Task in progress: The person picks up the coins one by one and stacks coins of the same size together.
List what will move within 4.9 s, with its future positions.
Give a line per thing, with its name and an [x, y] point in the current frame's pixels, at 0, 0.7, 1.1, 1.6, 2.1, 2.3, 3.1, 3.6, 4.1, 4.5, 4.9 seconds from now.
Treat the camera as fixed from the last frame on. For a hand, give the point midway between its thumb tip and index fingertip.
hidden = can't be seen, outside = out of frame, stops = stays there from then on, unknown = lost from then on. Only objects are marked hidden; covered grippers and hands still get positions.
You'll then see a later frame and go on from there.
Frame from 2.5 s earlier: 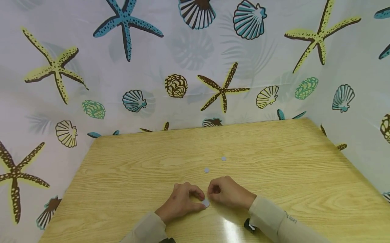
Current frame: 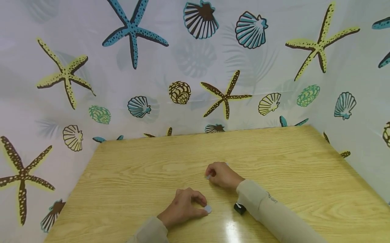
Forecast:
small silver coin: [208, 178] [215, 186] [217, 192] [220, 198] [224, 204] [225, 206] stops
left hand: [209, 205] [208, 204] [209, 204] [209, 204] [208, 204] [208, 204] [208, 204] [209, 203] [215, 203] [222, 205] [224, 205]
right hand: [209, 174] [214, 181] [216, 187] [220, 194] [223, 199] [224, 200] [225, 202] [224, 203] [225, 204] stops

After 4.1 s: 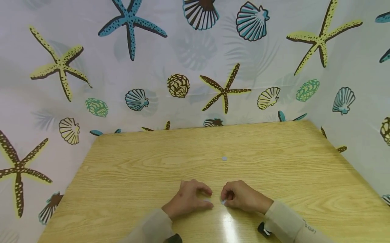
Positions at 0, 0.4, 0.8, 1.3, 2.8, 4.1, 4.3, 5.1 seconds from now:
left hand: [213, 196] [220, 199] stops
right hand: [223, 198] [224, 198] [225, 198] [225, 198] [228, 165] [222, 156] [223, 156] [225, 162]

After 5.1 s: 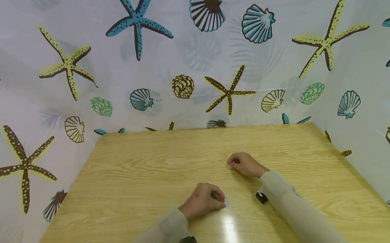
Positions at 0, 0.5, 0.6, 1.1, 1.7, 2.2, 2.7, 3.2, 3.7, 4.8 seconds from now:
small silver coin: [229, 167] [230, 174] [231, 176] [231, 184] [229, 197] [228, 200] stops
right hand: [228, 163] [230, 170] [230, 171] [231, 180] [229, 191] [227, 193] [228, 195] [230, 197] stops

